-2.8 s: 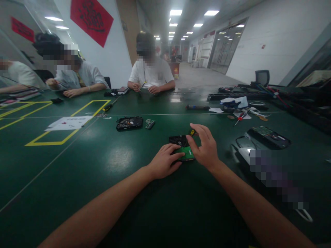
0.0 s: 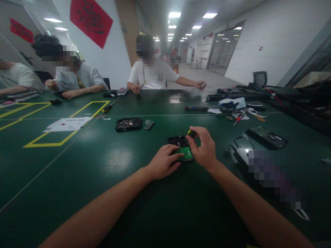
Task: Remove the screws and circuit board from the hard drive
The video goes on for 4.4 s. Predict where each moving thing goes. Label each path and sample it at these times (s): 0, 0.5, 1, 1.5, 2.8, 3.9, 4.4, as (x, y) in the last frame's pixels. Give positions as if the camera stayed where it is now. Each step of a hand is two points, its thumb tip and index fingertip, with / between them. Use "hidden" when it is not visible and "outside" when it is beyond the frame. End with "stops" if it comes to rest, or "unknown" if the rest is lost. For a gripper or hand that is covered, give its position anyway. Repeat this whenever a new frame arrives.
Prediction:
right hand: (190, 137)/(190, 128) (190, 136)/(188, 128) (193, 136)/(192, 128) (192, 136)/(188, 129) (185, 130)/(187, 133) (187, 133)/(185, 131) (184, 135)/(181, 130)

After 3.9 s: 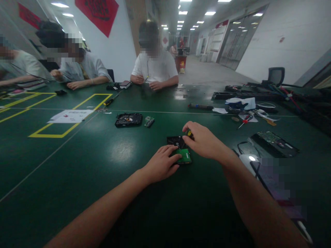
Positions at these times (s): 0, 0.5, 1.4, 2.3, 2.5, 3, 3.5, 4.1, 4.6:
black and yellow screwdriver: (189, 134) (188, 136) (187, 138) (188, 139) (190, 136) (187, 138) (190, 140) (187, 137) (188, 138)
right hand: (186, 136)/(184, 133) (183, 137)/(180, 132) (181, 137)/(179, 134) (186, 141)/(181, 140) (187, 138)/(185, 135) (182, 138)/(183, 134) (186, 143)/(184, 139) (185, 138)/(184, 137) (183, 138)/(185, 135)

